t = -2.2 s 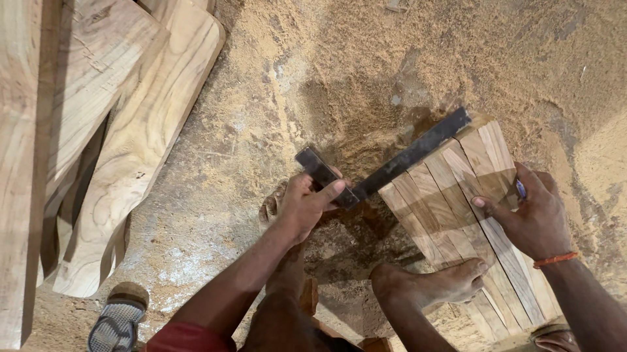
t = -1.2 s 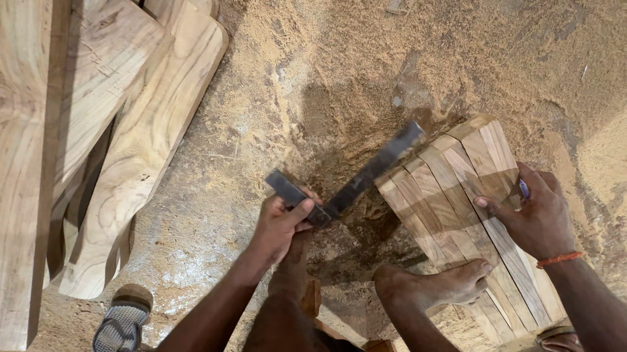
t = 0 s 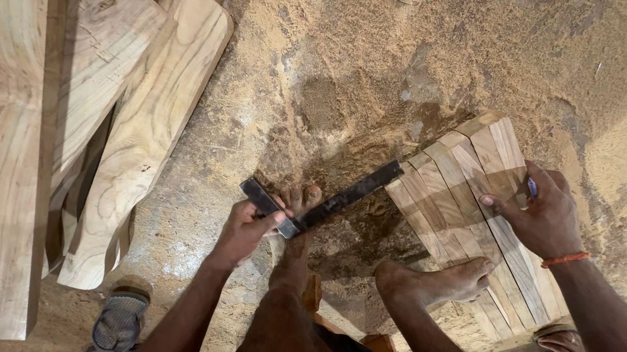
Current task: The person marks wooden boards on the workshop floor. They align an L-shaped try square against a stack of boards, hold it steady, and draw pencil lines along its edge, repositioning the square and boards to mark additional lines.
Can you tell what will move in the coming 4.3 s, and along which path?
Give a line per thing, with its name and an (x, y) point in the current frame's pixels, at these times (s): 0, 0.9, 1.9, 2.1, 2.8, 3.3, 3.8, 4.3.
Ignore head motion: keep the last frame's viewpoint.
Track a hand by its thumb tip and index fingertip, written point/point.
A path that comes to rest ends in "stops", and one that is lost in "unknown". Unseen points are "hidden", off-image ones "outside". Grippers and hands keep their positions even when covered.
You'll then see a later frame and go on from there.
black L-shaped try square: (326, 208) (327, 206) (339, 202) (337, 198) (348, 186) (348, 173) (362, 185) (371, 168)
left hand: (280, 214)/(283, 210) (282, 212)/(284, 211) (294, 202)/(295, 202) (294, 202)/(295, 202) (308, 194)/(308, 195) (307, 184)/(305, 181) (318, 185)/(318, 184) (328, 172)/(327, 174)
right hand: (482, 205)/(516, 174) (485, 205)/(519, 182) (485, 205)/(519, 186) (484, 204)/(520, 174) (483, 207)/(518, 172) (474, 213)/(519, 170) stops

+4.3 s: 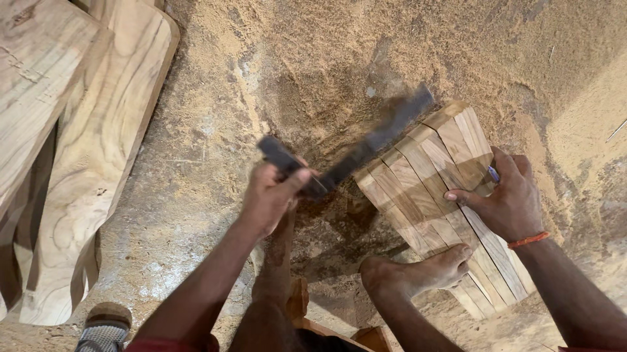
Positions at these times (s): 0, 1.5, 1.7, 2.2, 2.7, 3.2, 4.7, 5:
black L-shaped try square: (348, 164) (349, 153) (336, 151) (375, 157) (375, 157) (380, 154) (363, 155) (358, 153)
blue pen: (494, 175) (477, 180) (474, 180) (474, 177) (471, 176) (474, 173) (552, 297) (515, 300)
stack of tapered wooden boards: (446, 203) (433, 206) (430, 206) (434, 207) (438, 207) (442, 206) (425, 206) (415, 207)
left hand: (305, 173)/(304, 174) (304, 164)/(303, 161) (296, 165)/(296, 163) (333, 167)/(328, 159) (338, 167)/(332, 163) (343, 164)/(340, 163) (322, 168)/(316, 174) (319, 166)/(316, 165)
right hand: (447, 201)/(488, 152) (436, 200)/(481, 153) (432, 203)/(479, 155) (433, 202)/(479, 148) (429, 208)/(483, 152) (433, 206)/(486, 152) (544, 280)/(537, 278) (525, 280)/(521, 277)

